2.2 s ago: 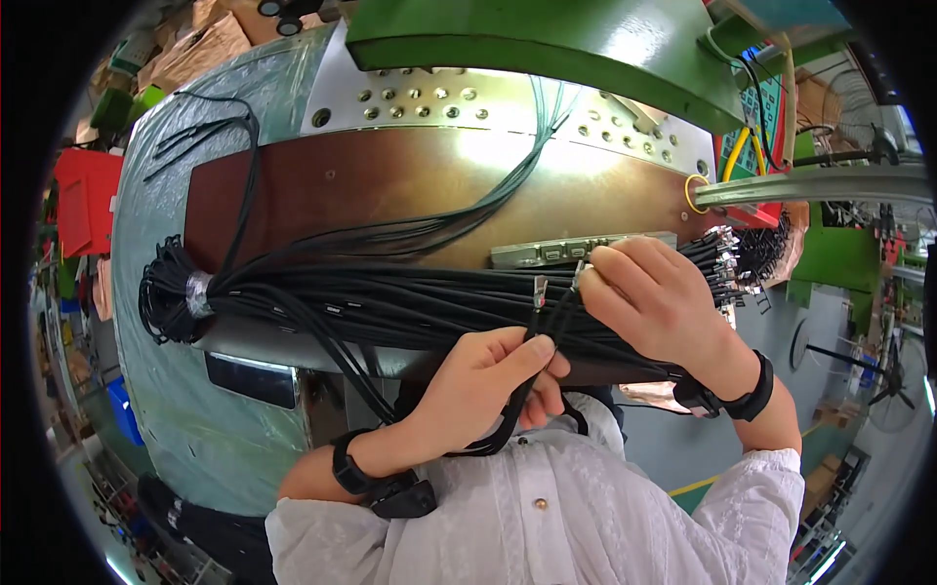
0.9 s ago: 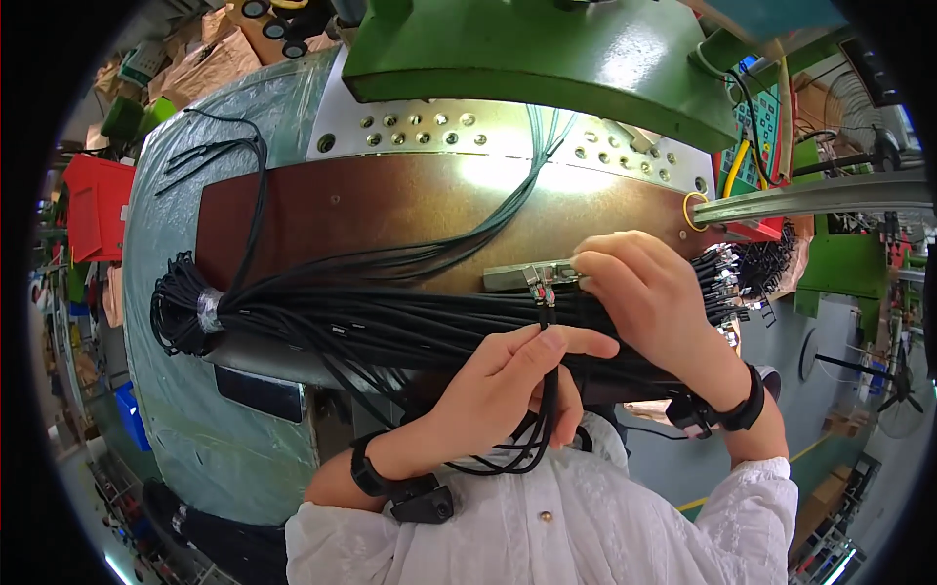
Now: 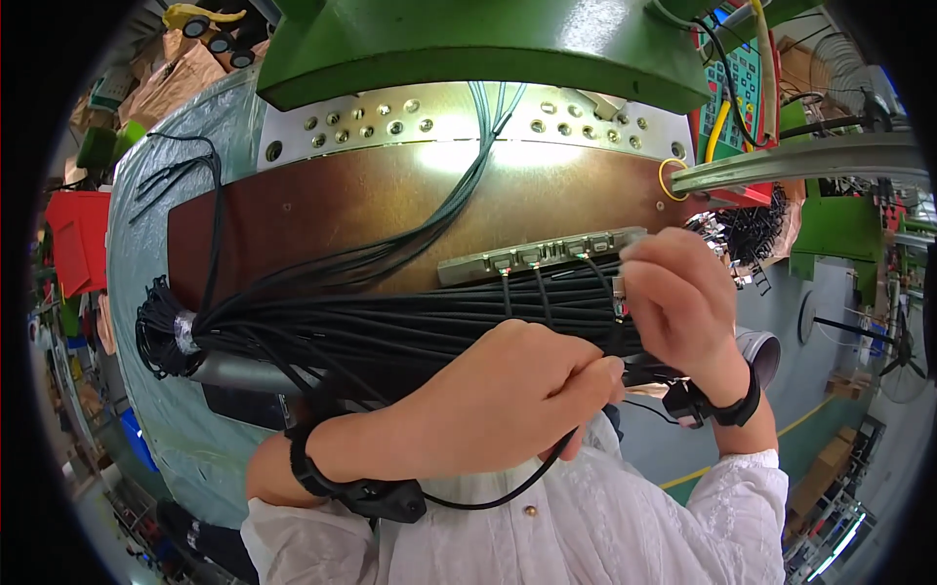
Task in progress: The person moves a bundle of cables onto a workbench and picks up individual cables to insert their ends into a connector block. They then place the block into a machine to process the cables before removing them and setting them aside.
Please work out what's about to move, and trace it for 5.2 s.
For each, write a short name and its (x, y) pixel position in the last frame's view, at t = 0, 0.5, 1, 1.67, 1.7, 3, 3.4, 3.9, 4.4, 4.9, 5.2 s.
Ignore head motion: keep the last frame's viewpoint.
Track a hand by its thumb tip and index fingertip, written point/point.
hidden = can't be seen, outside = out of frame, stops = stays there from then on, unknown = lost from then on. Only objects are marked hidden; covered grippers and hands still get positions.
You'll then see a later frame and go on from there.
slotted metal connector block: (542, 254) (536, 256) (523, 258) (533, 259) (533, 259) hidden hidden hidden (496, 35) (490, 31) (490, 31)
slotted metal connector block: hidden hidden hidden (481, 21) (481, 17) (490, 133) stops
set of four black cables: (432, 231) (432, 231) (432, 231) (431, 222) (430, 218) (180, 201) stops
set of four black cables: (564, 431) (583, 388) (485, 434) (485, 434) (485, 434) (441, 229) (456, 229) (473, 236) (474, 243) (445, 239) (445, 239)
left hand: (616, 366)/(602, 406) (574, 402)/(565, 407) (411, 84)/(436, 87) (498, 113)/(529, 150) (498, 109)/(532, 147) (476, 18)/(497, 43) (462, 42)/(462, 30) (445, 45)/(437, 24) (436, 46)/(414, 16) (364, 413)/(360, 395) (357, 388)/(350, 369)
right hand: (626, 278)/(624, 270) (628, 249)/(622, 243) (620, 253)/(610, 243) (578, 25)/(579, 42) (579, 26)/(581, 44) (547, 8)/(545, 6) (533, 31)/(521, 22) (530, 55)/(532, 31) (537, 49)/(558, 31) (665, 380)/(680, 353) (628, 376)/(637, 356)

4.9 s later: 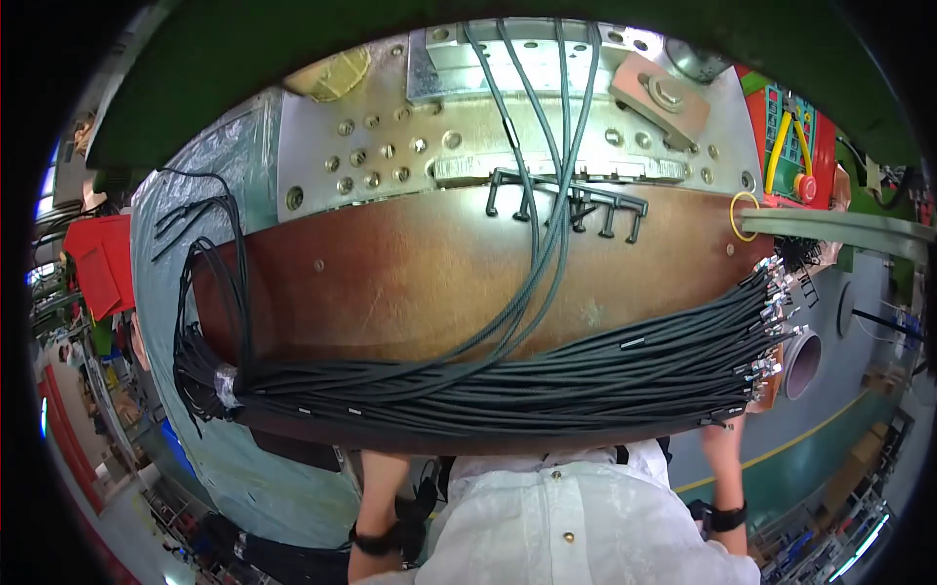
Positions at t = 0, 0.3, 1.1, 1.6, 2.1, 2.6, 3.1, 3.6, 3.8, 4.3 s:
slotted metal connector block: (556, 167) (556, 167) (556, 167) (556, 167) (568, 203) (590, 339) (580, 335) (567, 334) (561, 336) (571, 334)
set of four black cables: hidden hidden hidden hidden (628, 396) (577, 435) (519, 500) (515, 499) (514, 499) (522, 501)
black plastic comb-shaped runner: (568, 199) (568, 199) (563, 192) (813, 321) hidden hidden hidden hidden hidden hidden
left hand: (419, 438)/(414, 419) (410, 410)/(403, 390) (615, 505)/(664, 419) (373, 361)/(372, 336) (655, 440)/(637, 414) (616, 387)/(633, 402) (510, 395)/(554, 408) (511, 394)/(555, 415) (505, 399)/(547, 415) (516, 399)/(559, 418)
right hand: (715, 399)/(732, 373) (678, 385)/(688, 365) (664, 257)/(665, 236) (823, 321)/(821, 291) (627, 213)/(616, 185) (676, 321)/(659, 301) (582, 372)/(565, 351) (572, 378)/(552, 356) (579, 378)/(556, 355) (566, 383)/(553, 363)

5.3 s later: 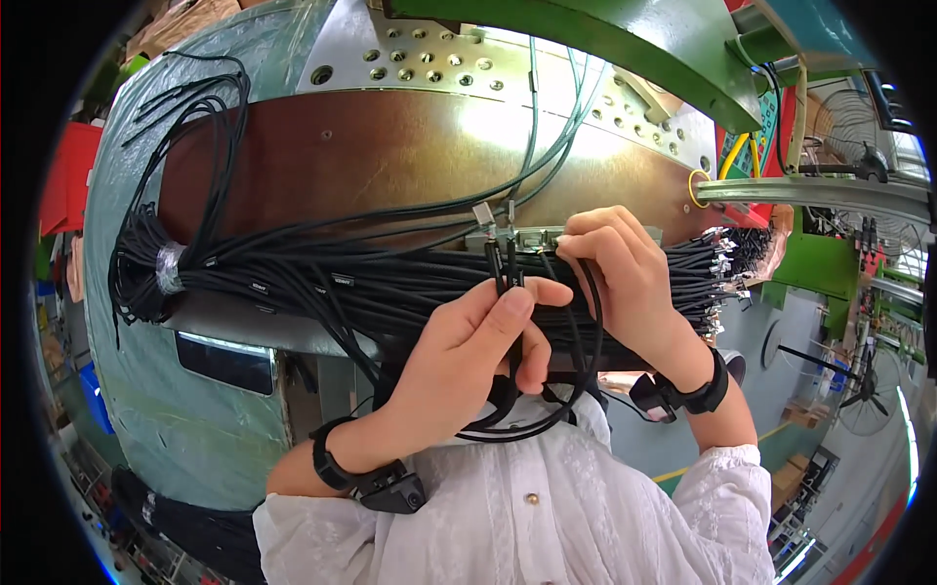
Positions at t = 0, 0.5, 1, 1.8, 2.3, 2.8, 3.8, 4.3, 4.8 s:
slotted metal connector block: hidden hidden hidden hidden outside (563, 42) (557, 133) stops
slotted metal connector block: (556, 238) (552, 238) (562, 239) (579, 242) (580, 241) (580, 241) (549, 245) hidden hidden
set of four black cables: (490, 197) (490, 197) (490, 197) (490, 197) (523, 174) (489, 202) (247, 83) stops
set of four black cables: (512, 417) (539, 429) (555, 404) (569, 395) (569, 395) (569, 395) (526, 345) (500, 153) (493, 201)
black plastic comb-shaped runner: hidden hidden hidden hidden hidden (553, 55) (561, 144) stops
left hand: (522, 285)/(559, 312) (573, 316)/(602, 336) (576, 253)/(601, 292) (587, 269)/(577, 225) (608, 60)/(622, 91) (539, 141)/(553, 187) (510, 277)/(509, 307) outside/(581, 24) (535, 17)/outside
right hand: (578, 259)/(579, 242) (606, 252)/(612, 234) (624, 254)/(620, 238) (614, 256)/(628, 244) (667, 97)/(655, 87) (582, 63)/(576, 65) (575, 253)/(572, 223) (615, 20)/(611, 15) (591, 43)/(585, 9)

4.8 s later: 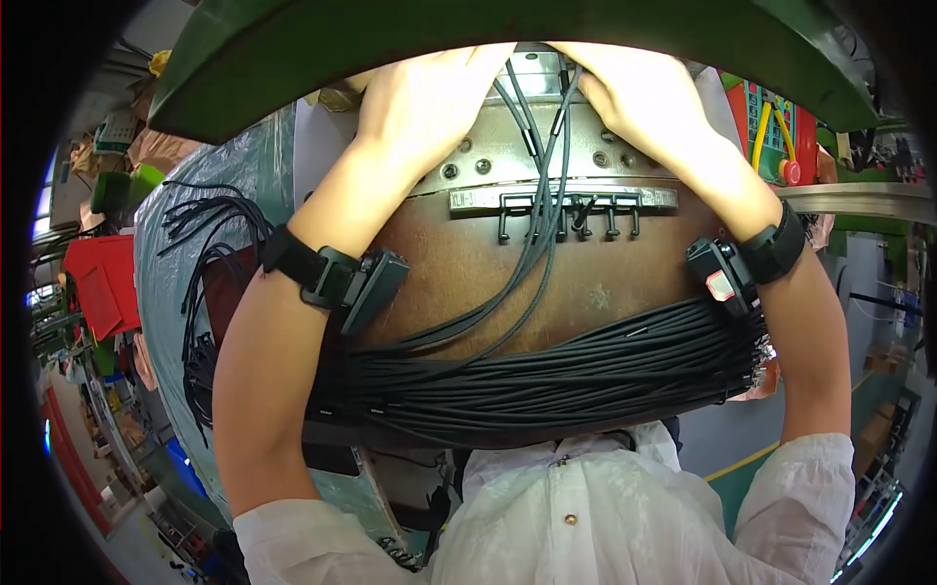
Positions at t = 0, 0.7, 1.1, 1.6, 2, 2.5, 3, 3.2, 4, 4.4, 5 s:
slotted metal connector block: (564, 200) (564, 200) (564, 200) (564, 200) (564, 200) (564, 200) (564, 200) (564, 200) (564, 200) (635, 245) (639, 303)
slotted metal connector block: hidden hidden (534, 46) (528, 48) (504, 58) hidden hidden hidden hidden hidden hidden
set of four black cables: hidden hidden hidden hidden hidden hidden hidden hidden hidden (561, 388) (599, 452)
left hand: (503, 61)/(512, 33) (491, 75)/(467, 40) (488, 72)/(445, 30) (482, 72)/(457, 31) (462, 493)/(473, 467) (422, 417)/(413, 398) (488, 491)/(488, 448) (627, 501)/(663, 416) (374, 376)/(388, 346) (574, 366)/(571, 359) (639, 426)/(660, 406)
right hand: (575, 69)/(553, 31) (575, 66)/(595, 35) (575, 64)/(596, 31) (574, 65)/(601, 30) (797, 358)/(806, 336) (685, 372)/(692, 353) (694, 440)/(692, 421) (661, 269)/(653, 233) (757, 296)/(752, 244) (652, 237)/(642, 211) (715, 272)/(698, 245)

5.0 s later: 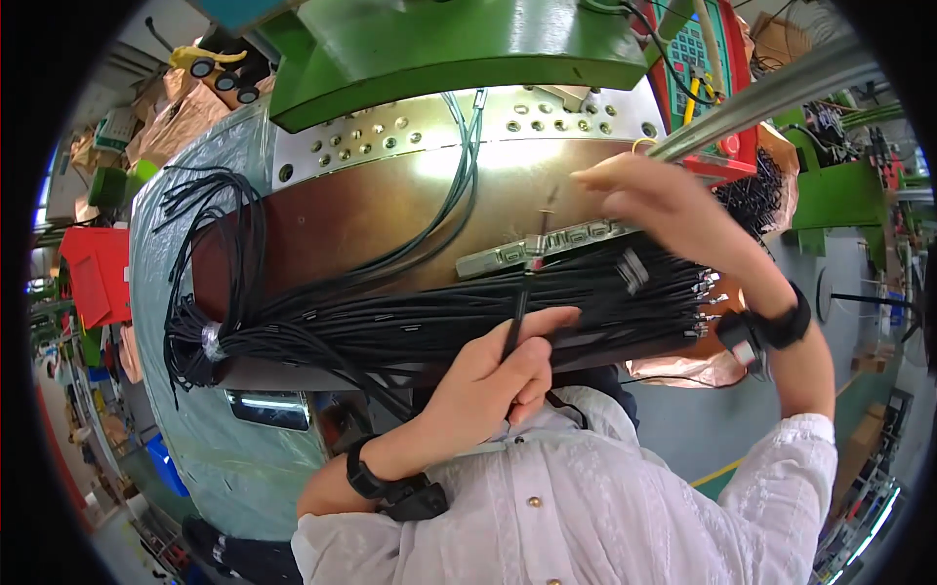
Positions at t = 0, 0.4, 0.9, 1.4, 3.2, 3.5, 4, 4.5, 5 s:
slotted metal connector block: (550, 244) (549, 243) (532, 250) (547, 245) (535, 239) (557, 238) (541, 242) stops
slotted metal connector block: hidden hidden hidden hidden hidden hidden hidden (456, 36) (480, 111)
set of four black cables: (432, 234) (432, 234) (432, 234) (432, 234) (432, 234) (432, 234) (439, 214) (428, 207) (146, 351)
set of four black cables: (512, 380) (523, 386) (496, 403) (509, 407) (577, 375) (515, 397) stops
left hand: (551, 353)/(580, 341) (539, 348)/(564, 369) (491, 332)/(518, 366) (509, 331)/(537, 367) (595, 293)/(613, 332) (464, 237)/(472, 243) (454, 103)/(481, 127) (446, 121)/(476, 153) (80, 319)/(95, 319)
right hand: (623, 209)/(603, 187) (603, 258)/(594, 240) (543, 264)/(527, 253) (541, 273)/(524, 263) (609, 239)/(603, 230) (627, 242)/(619, 229) (622, 202)/(604, 182) (528, 17)/(540, 47) (519, 128)/(507, 98)

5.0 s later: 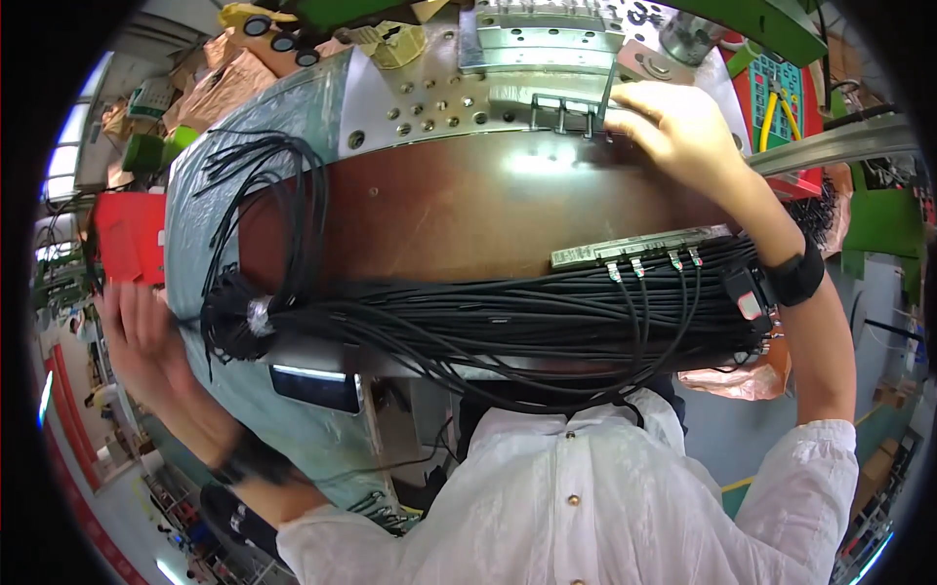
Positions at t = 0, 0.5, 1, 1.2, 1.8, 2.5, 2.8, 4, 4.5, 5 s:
slotted metal connector block: (644, 246) (601, 202) (554, 60) (537, 23) (544, 25) (552, 27) hidden hidden hidden hidden
slotted metal connector block: (574, 99) (588, 152) stops
set of four black cables: (183, 322) (299, 162) stops
set of four black cables: (586, 395) (625, 340) (541, 217) (546, 235) (552, 225) (553, 217) (556, 232) (534, 234) stops
black plastic comb-shaped runner: (583, 113) (606, 193) (606, 193) (606, 193) (606, 193) (606, 193) (606, 193) (606, 193) (606, 193) (837, 316)
left hand: (107, 288)/(126, 290) (612, 262)/(631, 289) (544, 31)/(565, 48) (508, 44)/(515, 41) (510, 47)/(523, 33) (520, 40)/(512, 15) (519, 54)/(498, 18) (424, 371)/(420, 354) (568, 478)/(598, 400) (406, 311)/(404, 268)
right hand: (615, 123)/(605, 90) (639, 198)/(622, 168) (604, 5)/outside (599, 36)/(587, 18) (592, 54)/(586, 32) (616, 37)/(608, 54) (589, 47)/(602, 29) (694, 360)/(701, 340) (702, 352)/(701, 330) (861, 279)/(859, 258)

